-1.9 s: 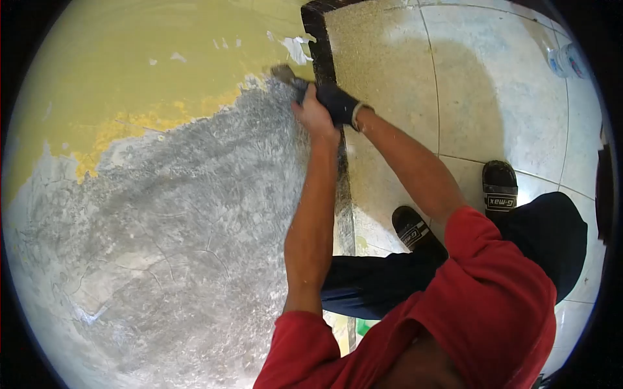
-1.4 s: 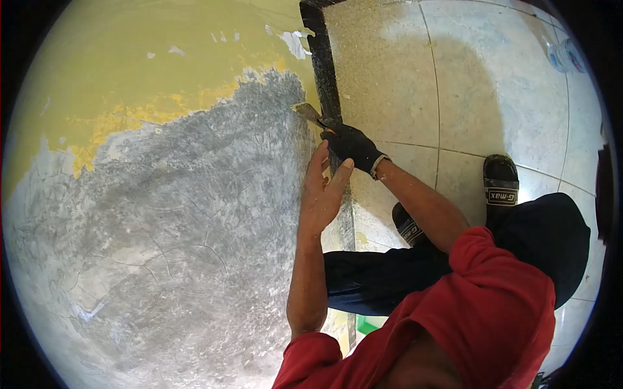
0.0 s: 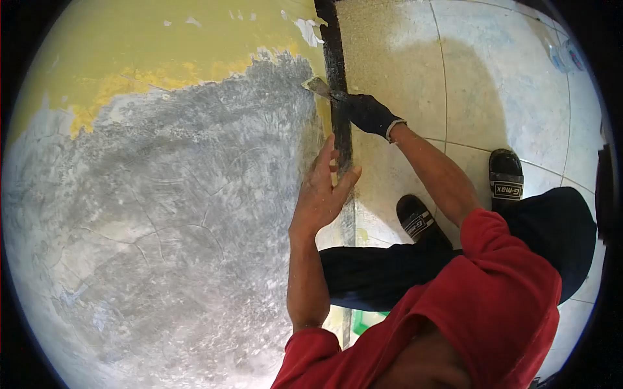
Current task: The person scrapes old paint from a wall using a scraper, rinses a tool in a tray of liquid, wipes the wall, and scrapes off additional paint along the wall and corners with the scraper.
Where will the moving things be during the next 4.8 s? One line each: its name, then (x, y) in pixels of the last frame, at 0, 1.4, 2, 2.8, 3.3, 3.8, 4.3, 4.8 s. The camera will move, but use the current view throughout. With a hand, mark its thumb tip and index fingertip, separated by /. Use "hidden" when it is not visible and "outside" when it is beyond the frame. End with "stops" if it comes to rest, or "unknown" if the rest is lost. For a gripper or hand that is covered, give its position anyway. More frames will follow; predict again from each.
metal paint scraper with dark handle: (330, 93) (328, 120) (325, 112) (323, 117) (331, 97) (341, 135) (340, 131) (333, 148)
left hand: (359, 171)/(330, 137) (369, 210)/(338, 169) (375, 208)/(346, 162) (383, 210)/(350, 164) (388, 219)/(362, 171) (382, 219)/(357, 175) (386, 227)/(359, 180) (358, 197)/(323, 167)
right hand: (342, 106)/(342, 106) (338, 146)/(332, 142) (333, 142)/(328, 131) (331, 135)/(326, 132) (336, 115)/(336, 118) (344, 164)/(342, 153) (346, 157)/(342, 152) (342, 169)/(337, 160)

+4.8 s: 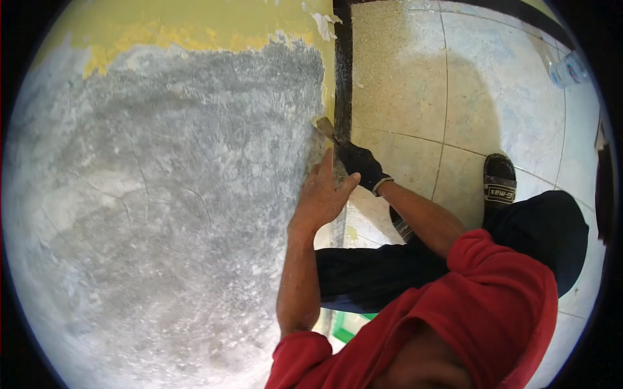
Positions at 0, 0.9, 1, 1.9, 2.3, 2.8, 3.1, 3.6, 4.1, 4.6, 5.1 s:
metal paint scraper with dark handle: (334, 137) (320, 80) (309, 81) (327, 75) (322, 72) (320, 66) (310, 61) (322, 88) (319, 74) (316, 68) (322, 76)
left hand: (358, 178)/(325, 147) (366, 183)/(339, 141) (355, 184)/(329, 145) (344, 195)/(316, 153) unknown
right hand: (341, 158)/(336, 150) (328, 77)/(332, 73) (316, 75)/(323, 71) (332, 76)/(333, 67) (329, 74)/(330, 64) (325, 69)/(332, 63) (321, 68)/(316, 59) (328, 94)/(328, 84) (328, 83)/(326, 70) (325, 74)/(325, 63) (329, 83)/(326, 72)

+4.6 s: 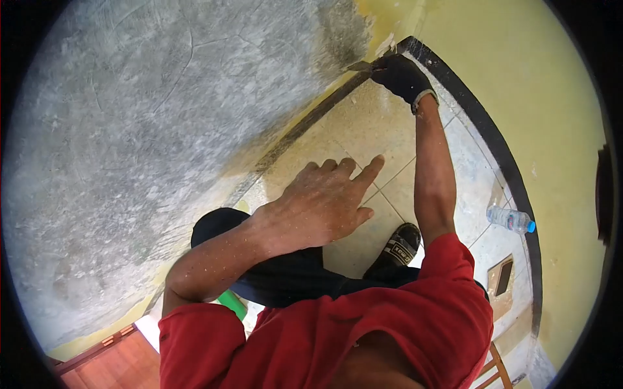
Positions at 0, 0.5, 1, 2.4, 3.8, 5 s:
metal paint scraper with dark handle: (369, 67) (364, 75) (360, 75) (357, 75) (373, 66) (378, 64)
left hand: (367, 210)/(375, 158) (361, 197)/(367, 144) (368, 194)/(374, 144) (368, 199)/(375, 143) (378, 186)/(380, 132) (380, 180)/(388, 125)
right hand: (373, 77)/(377, 70) (365, 84)/(367, 75) (364, 82)/(367, 78) (355, 88)/(356, 82) (370, 76)/(368, 68) (377, 74)/(367, 73)

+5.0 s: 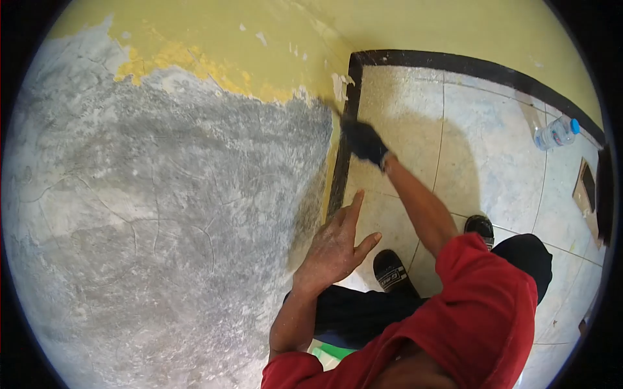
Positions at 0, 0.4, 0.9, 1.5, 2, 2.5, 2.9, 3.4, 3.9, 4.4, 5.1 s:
metal paint scraper with dark handle: (340, 116) (342, 111) (349, 71) (346, 84) (337, 121) (333, 116) (323, 100) (334, 121) (332, 119) (302, 117) (289, 120)
left hand: (377, 237)/(356, 190) (381, 243)/(359, 197) (381, 227)/(360, 181) (378, 217)/(357, 173) (376, 242)/(352, 196) (375, 238)/(353, 191) (377, 240)/(354, 194) (370, 240)/(347, 191) (377, 243)/(355, 192) (371, 241)/(347, 193) (372, 250)/(346, 201)
right hand: (345, 125)/(339, 129) (345, 127)/(341, 132) (352, 78)/(351, 86) (351, 99)/(349, 99) (342, 140)/(340, 134) (341, 130)/(338, 126) (330, 118)/(326, 107) (342, 136)/(335, 123) (346, 132)/(338, 123) (316, 133)/(304, 117) (308, 142)/(297, 131)

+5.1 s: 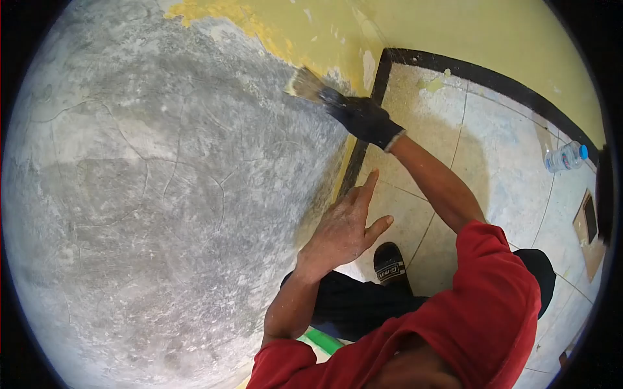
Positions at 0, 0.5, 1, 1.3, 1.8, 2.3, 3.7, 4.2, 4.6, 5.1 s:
metal paint scraper with dark handle: (322, 93) (312, 93) (267, 17) (329, 114) (327, 104) (318, 96) (328, 100) (271, 14) (336, 115) (342, 115)
left hand: (391, 224)/(371, 172) (395, 233)/(375, 180) (383, 228)/(360, 178) (363, 164)/(318, 141) (362, 114)/(359, 114) (358, 100)/(367, 102) (361, 98)/(369, 102) (305, 18)/(317, 18) (365, 124)/(372, 125) (367, 121)/(373, 122)
right hand: (337, 118)/(328, 105) (324, 116)/(313, 100) (287, 44)/(272, 32) (338, 136)/(331, 116) (346, 128)/(342, 124) (348, 127)/(343, 124) (352, 125)/(349, 119) (291, 52)/(289, 47) (356, 143)/(354, 137) (357, 136)/(353, 131)

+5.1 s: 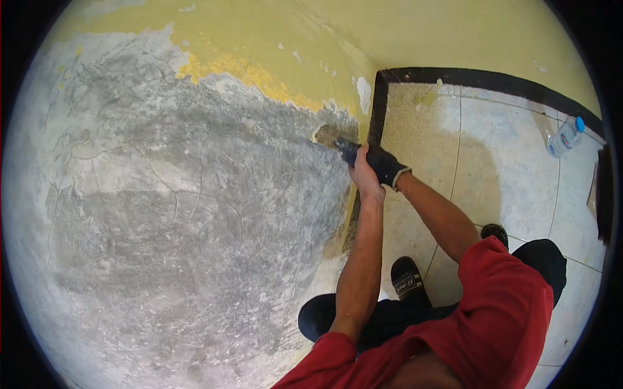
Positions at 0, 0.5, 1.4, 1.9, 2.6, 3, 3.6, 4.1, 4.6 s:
metal paint scraper with dark handle: (340, 143) (318, 107) (344, 137) (340, 118) (335, 119) (340, 126) (344, 128) (350, 132) (340, 121)
left hand: (361, 145)/(366, 145) (342, 112)/(347, 111) (367, 138)/(369, 136) (365, 119)/(369, 117) (355, 123)/(360, 120) (359, 127)/(366, 125) (364, 128)/(369, 125) (370, 133)/(375, 131) (361, 125)/(370, 123)
right hand: (356, 160)/(353, 155) (340, 136)/(338, 129) (361, 156)/(360, 150) (362, 142)/(360, 137) (355, 141)/(353, 136) (358, 148)/(357, 144) (362, 152)/(360, 147) (370, 153)/(370, 150) (365, 145)/(364, 143)

